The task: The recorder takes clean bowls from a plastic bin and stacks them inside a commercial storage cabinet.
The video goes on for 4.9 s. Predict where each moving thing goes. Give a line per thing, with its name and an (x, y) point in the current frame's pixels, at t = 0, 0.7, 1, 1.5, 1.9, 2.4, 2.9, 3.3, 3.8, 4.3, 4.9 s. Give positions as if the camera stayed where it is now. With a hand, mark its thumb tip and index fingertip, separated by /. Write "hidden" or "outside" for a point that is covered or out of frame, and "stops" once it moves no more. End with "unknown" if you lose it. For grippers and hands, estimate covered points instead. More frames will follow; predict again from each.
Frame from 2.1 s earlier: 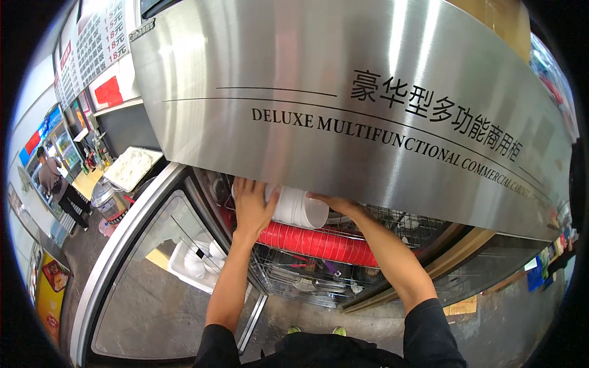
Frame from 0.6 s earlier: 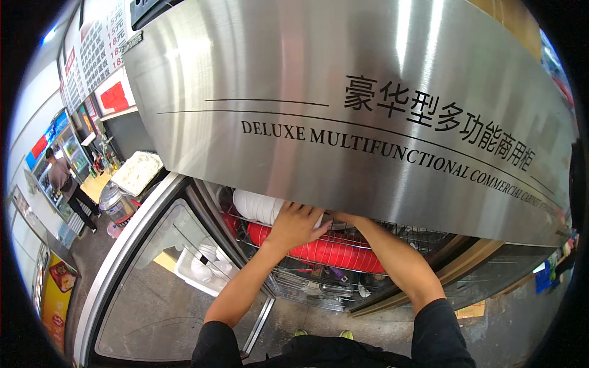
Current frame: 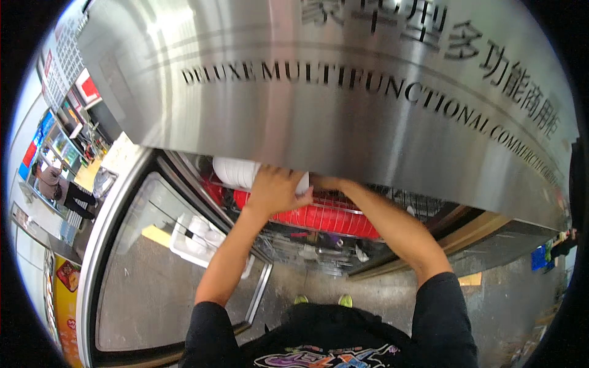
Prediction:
stack of white bowls: (258, 177) (264, 167) (262, 164) (260, 163) (263, 164) (267, 164) stops
square white plate: hidden hidden (352, 148) (352, 148) (352, 148) (352, 148) (352, 148) (352, 148) (352, 148) (352, 148) (352, 133)
left hand: (308, 194)/(302, 167) (316, 196)/(311, 160) (313, 195)/(308, 160) (303, 194)/(297, 156) (309, 194)/(302, 157) (307, 194)/(300, 158) (299, 209)/(289, 184) (330, 277)/(331, 268) (316, 314)/(317, 307) (302, 340)/(303, 335) (291, 303)/(291, 293)
right hand: (303, 172)/(306, 158) (303, 172)/(303, 153) (308, 170)/(308, 157) (305, 170)/(309, 167) (303, 174)/(307, 166) (303, 169)/(309, 162) (340, 190)/(345, 176) (333, 303)/(333, 300) (323, 328)/(321, 323) (352, 321)/(354, 307) (370, 147)/(382, 145)

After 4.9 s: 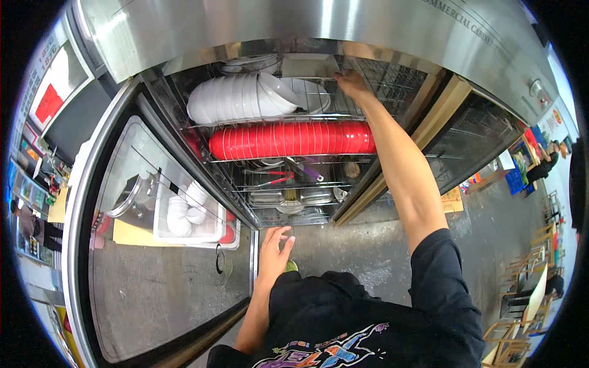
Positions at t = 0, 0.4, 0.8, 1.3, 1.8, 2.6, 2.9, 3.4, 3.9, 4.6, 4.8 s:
square white plate: (310, 65) (301, 76) (292, 82) (329, 71) (334, 77) (317, 191) (313, 168) (307, 138) (307, 117) (302, 113) (305, 110)
left hand: (293, 239)/(290, 228) (279, 235)/(274, 224) (287, 234)/(281, 222) (299, 231)/(294, 218) (304, 228)/(301, 214) (279, 221)/(289, 212) (288, 207)/(279, 183) (275, 170)/(270, 151) (277, 146)/(272, 128) (282, 124)/(280, 114) (281, 125)/(280, 115)
right hand: (329, 74)/(338, 73) (320, 74)/(323, 81) (326, 76)/(324, 76) (354, 70)/(347, 68) (371, 94)/(360, 89) (359, 194)/(350, 184) (351, 178)/(343, 169) (336, 152)/(332, 145) (334, 135)/(337, 128) (320, 118)/(326, 113) (318, 116)/(324, 112)

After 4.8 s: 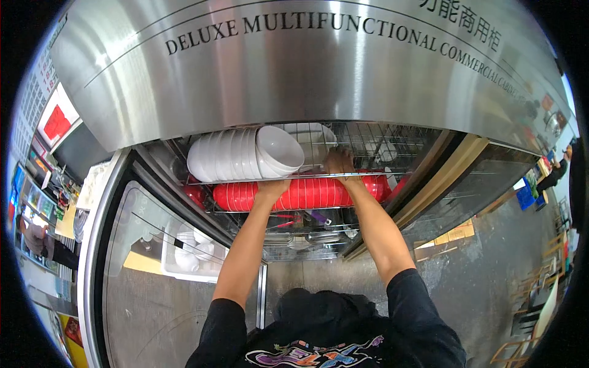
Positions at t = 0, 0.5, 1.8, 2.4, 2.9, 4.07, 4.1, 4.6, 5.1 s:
left hand: (287, 173)/(286, 161) (286, 178)/(283, 159) (315, 297)/(313, 291) (299, 366)/(299, 364) outside (159, 321)/(163, 319) (160, 318)/(164, 316) (172, 275)/(176, 274) (173, 271)/(178, 270)
right hand: (325, 161)/(331, 156) (317, 158)/(326, 158) (326, 312)/(325, 299) (323, 358)/(318, 352) outside (165, 334)/(163, 325) (167, 332)/(165, 323) (176, 297)/(181, 290) (187, 276)/(190, 268)

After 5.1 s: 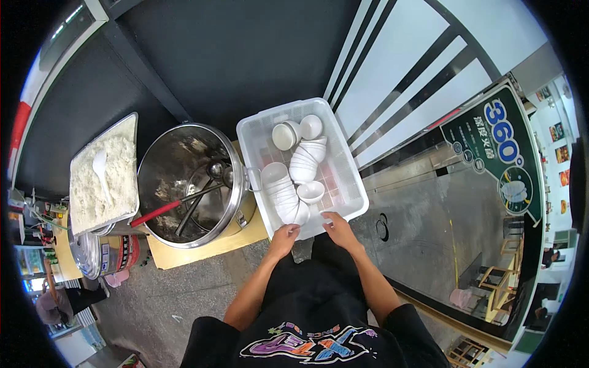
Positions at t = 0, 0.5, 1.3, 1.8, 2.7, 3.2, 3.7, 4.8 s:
small white bowl: (311, 191) (311, 193) (313, 198) (293, 214) (294, 212) (291, 213) (291, 219) hidden
small white bowl: hidden (320, 159) (320, 159) (320, 159) (324, 183) (326, 178) (323, 143) (310, 188)
left hand: (298, 230)/(298, 226) (301, 225)/(301, 221) (296, 212)/(300, 212) (284, 210)/(288, 213) (281, 210)/(287, 208) (271, 206)/(283, 206) (276, 201)/(290, 201) (264, 211)/(281, 206)
right hand: (324, 225)/(323, 213) (312, 209)/(308, 201) (324, 206)/(322, 204) (311, 207)/(308, 202) (324, 218)/(318, 214) (325, 206)/(321, 198) (321, 216)/(307, 211) (306, 189)/(304, 173)

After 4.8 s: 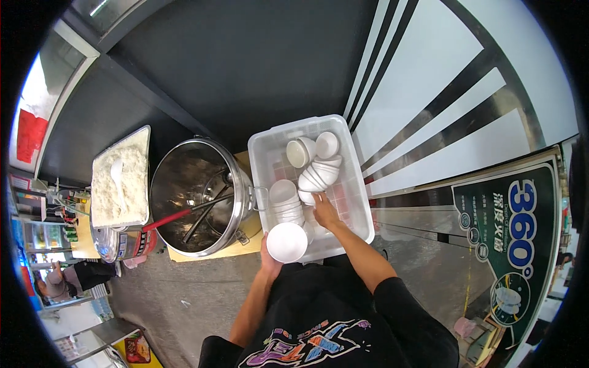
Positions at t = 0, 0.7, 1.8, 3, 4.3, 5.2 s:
small white bowl: (309, 196) (314, 205) (295, 231) (267, 251) (280, 242) hidden
small white bowl: hidden (307, 233) hidden (297, 235) (330, 219) (279, 241)
left hand: (264, 233)/(283, 228) (267, 234)/(284, 230) (273, 226)/(289, 223) (247, 246)/(259, 238) (258, 235)/(273, 229) (264, 226)/(283, 223)
right hand: (314, 211)/(314, 194) (320, 212)/(319, 209) (312, 250)/(308, 247) (310, 243)/(300, 234) (332, 230)/(332, 225) (300, 263)/(293, 254)

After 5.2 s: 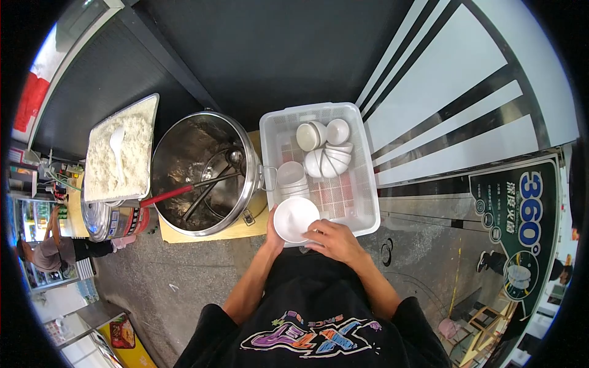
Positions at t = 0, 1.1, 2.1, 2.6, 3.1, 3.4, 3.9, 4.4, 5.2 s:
small white bowl: (296, 219) (274, 234) (275, 230) (279, 227) (280, 223) (280, 220) (288, 216) (288, 224) hidden
small white bowl: hidden (305, 219) (304, 221) (310, 220) (318, 209) (328, 205) (338, 182) (304, 205) (296, 221)
left hand: (273, 206)/(292, 204) (257, 227)/(270, 219) (253, 223)/(266, 216) (256, 220)/(270, 213) (258, 215)/(272, 209) (256, 213)/(272, 208) (264, 209)/(279, 204) (275, 201)/(291, 197) (279, 205)/(295, 204)
right hand: (312, 245)/(307, 234) (314, 212)/(316, 193) (307, 222)/(304, 218) (312, 213)/(310, 211) (328, 209)/(326, 209) (341, 209)/(338, 208) (348, 199)/(347, 195) (319, 229)/(317, 224) (295, 244)/(292, 197)

